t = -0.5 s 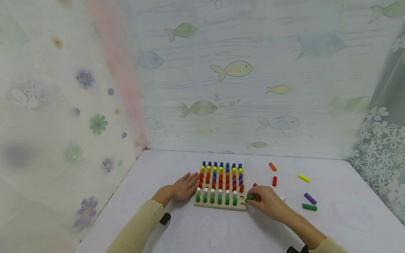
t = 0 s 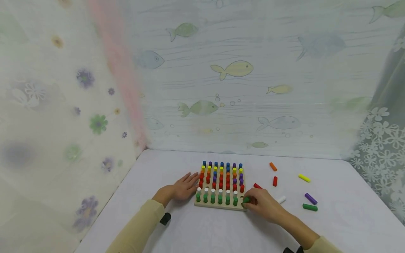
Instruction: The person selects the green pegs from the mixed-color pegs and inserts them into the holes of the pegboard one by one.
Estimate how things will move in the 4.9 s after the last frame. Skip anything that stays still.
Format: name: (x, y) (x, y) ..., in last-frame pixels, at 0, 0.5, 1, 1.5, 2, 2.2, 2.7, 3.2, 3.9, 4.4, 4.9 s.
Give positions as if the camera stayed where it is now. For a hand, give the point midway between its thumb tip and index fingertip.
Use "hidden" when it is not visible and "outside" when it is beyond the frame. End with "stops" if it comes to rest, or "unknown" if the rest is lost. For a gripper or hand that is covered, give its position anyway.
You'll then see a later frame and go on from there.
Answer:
green cylindrical peg: (310, 207) (310, 207) (310, 207) (310, 207) (310, 207) (310, 207) (308, 208) (295, 199) (260, 192) (249, 192) (245, 193)
right hand: (241, 203) (239, 204) (243, 204) (269, 204) (298, 204) (302, 206) (302, 209) (289, 203) (253, 195) (243, 195) (240, 196)

